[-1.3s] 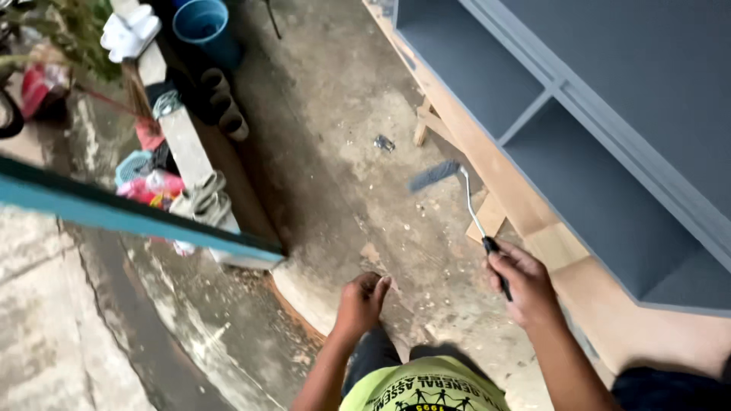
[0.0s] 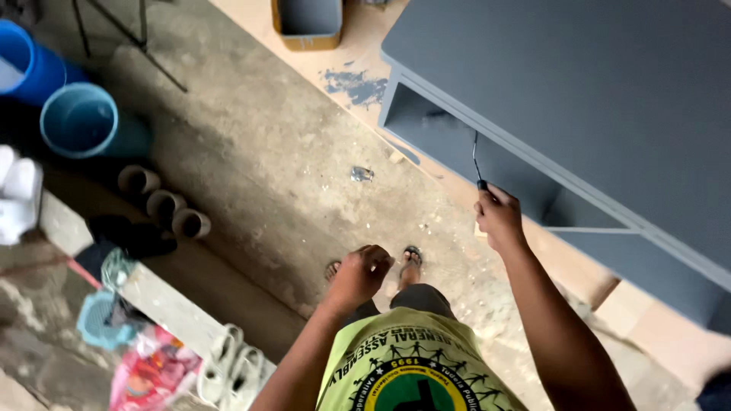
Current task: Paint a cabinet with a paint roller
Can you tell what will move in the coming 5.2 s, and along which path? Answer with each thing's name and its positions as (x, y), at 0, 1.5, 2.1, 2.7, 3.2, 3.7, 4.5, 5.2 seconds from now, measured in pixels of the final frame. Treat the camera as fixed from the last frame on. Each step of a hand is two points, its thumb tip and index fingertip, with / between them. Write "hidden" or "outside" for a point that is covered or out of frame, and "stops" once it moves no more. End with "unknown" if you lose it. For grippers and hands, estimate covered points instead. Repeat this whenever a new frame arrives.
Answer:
small paint roller with black handle: (475, 154) (480, 225) (476, 226) (525, 203) (452, 232) (423, 163) (420, 202) (405, 210)
left hand: (387, 258)/(389, 260) (369, 232)/(368, 232) (355, 228)/(353, 230) (378, 230)/(375, 232) (366, 231)/(365, 232) (311, 226)/(313, 227) (306, 224)/(307, 225) (284, 229)/(286, 229)
right hand: (483, 193)/(480, 185) (462, 256)/(459, 251) (459, 257)/(456, 252) (511, 221)/(509, 216) (434, 274)/(437, 263) (400, 197)/(411, 192) (399, 236)/(406, 227) (386, 243)/(394, 237)

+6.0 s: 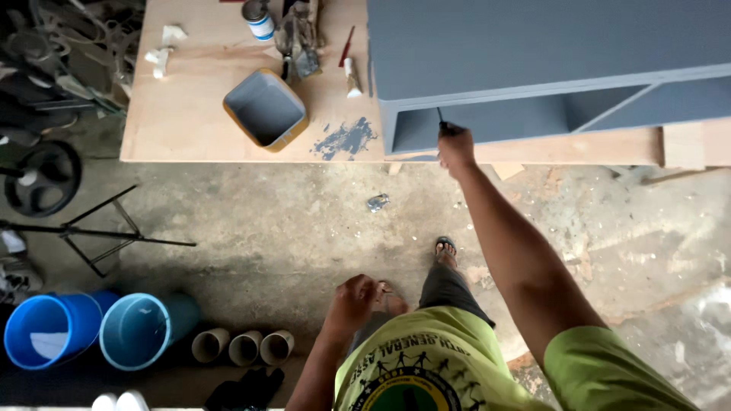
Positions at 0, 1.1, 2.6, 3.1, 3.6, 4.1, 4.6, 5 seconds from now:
small paint roller with black handle: (441, 118) (466, 154) (565, 143) (501, 148) (463, 151) (397, 192) (307, 89) (275, 58)
left hand: (376, 288)/(377, 291) (437, 231)/(436, 220) (489, 233)/(483, 230) (455, 250)/(446, 249) (397, 270)/(395, 265) (351, 246)/(359, 243) (274, 173)/(280, 174) (203, 128)/(212, 131)
right hand: (443, 126)/(437, 139) (473, 178)/(465, 182) (571, 166)/(562, 174) (513, 177)/(503, 186) (469, 179)/(465, 195) (427, 240)/(418, 242) (323, 136)/(316, 136) (270, 102)/(274, 101)

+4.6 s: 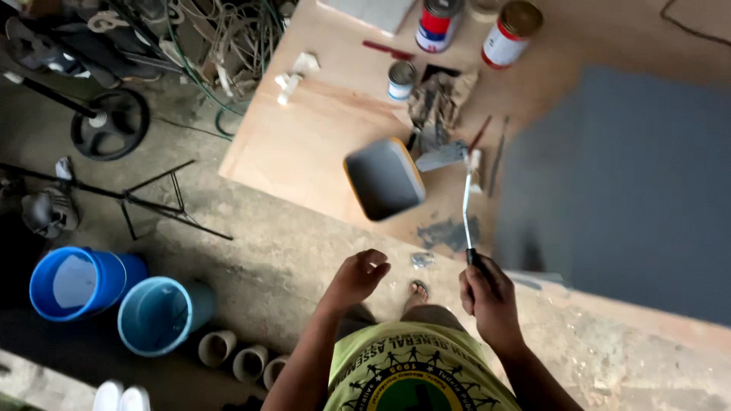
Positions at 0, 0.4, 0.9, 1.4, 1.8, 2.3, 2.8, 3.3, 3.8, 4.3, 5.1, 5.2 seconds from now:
small paint roller with black handle: (466, 209) (433, 155) (418, 186) (365, 168) (325, 146) (365, 159) (368, 164) (393, 162) (401, 176) (401, 170) (415, 165) (415, 164)
left hand: (386, 264)/(387, 260) (327, 189)/(331, 190) (314, 138)/(321, 138) (291, 89)/(296, 94) (291, 71)/(296, 78) (302, 73)/(306, 79) (313, 59)/(317, 67) (311, 48)/(313, 54) (315, 48)/(317, 54) stops
right hand: (469, 267)/(458, 258) (415, 201)/(416, 196) (388, 226)/(407, 221) (318, 186)/(340, 192) (261, 158)/(281, 165) (307, 159)/(326, 168) (322, 175)/(337, 184) (371, 176)/(378, 180) (375, 196)/(382, 201) (386, 188)/(385, 194) (408, 182)/(395, 187) (405, 183)/(399, 188)

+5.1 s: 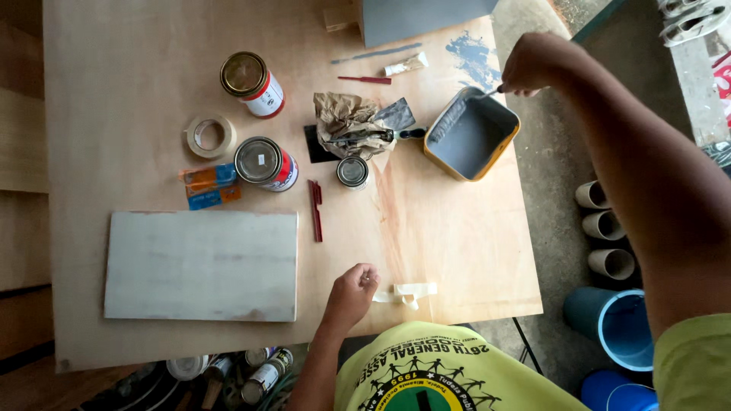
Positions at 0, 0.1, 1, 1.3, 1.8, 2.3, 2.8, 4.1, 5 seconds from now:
left hand: (376, 278)/(376, 274) (376, 277)/(376, 275) (376, 282)/(375, 278) (372, 285)/(371, 282) (370, 285)/(369, 281) (371, 280)/(370, 278) (385, 266)/(385, 267) (396, 273)/(398, 265) (394, 279)/(395, 271)
right hand: (508, 86)/(516, 97) (516, 84)/(518, 92) (498, 87)/(509, 90) (494, 70)/(505, 69) (489, 72)/(500, 69) (486, 72)/(498, 72) (489, 74)/(496, 76) (482, 73)/(490, 72) (490, 71)/(499, 69)

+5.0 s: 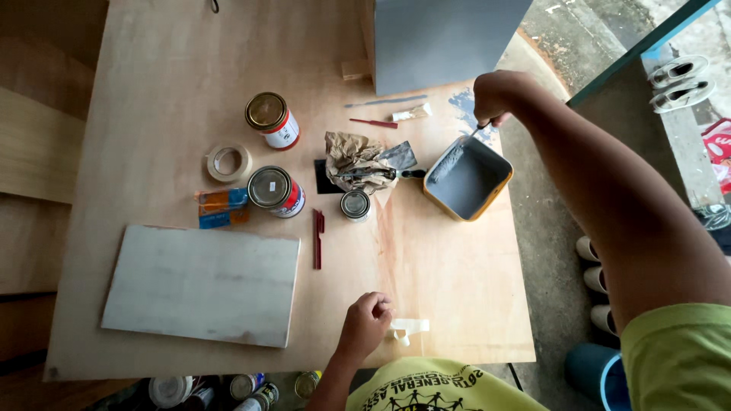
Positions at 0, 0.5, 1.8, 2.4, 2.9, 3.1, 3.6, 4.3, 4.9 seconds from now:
small paint roller with black handle: (468, 138) (455, 86) (416, 63) (405, 111) (463, 99) (488, 96) (480, 94) (497, 113) (446, 103)
square yellow tub of gray paint: (468, 178) (468, 178) (468, 178) (468, 178) (468, 178) (468, 178) (468, 178) (473, 176) (440, 207)
left hand: (388, 312)/(389, 305) (388, 312)/(391, 303) (349, 320)/(352, 314) (349, 318)/(350, 316) (358, 314)/(359, 308) (362, 312)/(364, 308) (402, 272)/(398, 277) (468, 225)/(464, 231) (415, 256)/(414, 257)
right hand: (485, 125)/(493, 124) (496, 128)/(501, 115) (421, 117)/(421, 109) (411, 149)/(412, 145) (464, 156)/(469, 148) (483, 149)/(488, 147) (482, 146)/(489, 142) (522, 164)/(526, 158) (481, 135)/(483, 130)

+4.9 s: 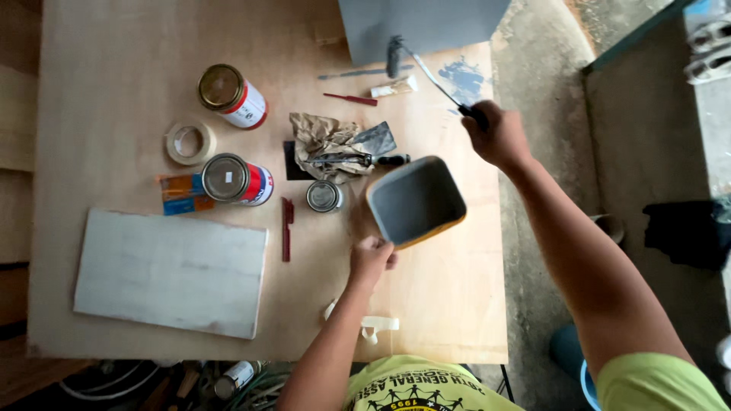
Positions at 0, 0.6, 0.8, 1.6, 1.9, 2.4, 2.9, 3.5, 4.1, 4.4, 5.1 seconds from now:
small paint roller with black handle: (431, 78) (427, 65) (466, 59) (519, 56) (487, 62) (398, 75) (396, 57) (569, 25) (546, 32) (547, 20) (408, 35)
square yellow tub of gray paint: (416, 202) (402, 208) (405, 205) (409, 202) (405, 203) (402, 205) stops
left hand: (391, 248)/(391, 248) (365, 253)/(365, 262) (375, 252)/(372, 263) (389, 240)/(385, 255) (388, 241)/(385, 256) (379, 242)/(377, 257) (384, 240)/(381, 254) (398, 244)/(393, 258) (388, 247)/(385, 260) (384, 252)/(382, 266) (355, 260)/(353, 275)
right hand: (469, 118)/(472, 112) (464, 100)/(470, 94) (501, 94)/(509, 88) (535, 104)/(543, 102) (508, 104)/(515, 99) (427, 104)/(430, 101) (434, 92)/(439, 89) (580, 74)/(583, 72) (569, 85)/(574, 82) (568, 75)/(571, 75) (449, 75)/(452, 69)

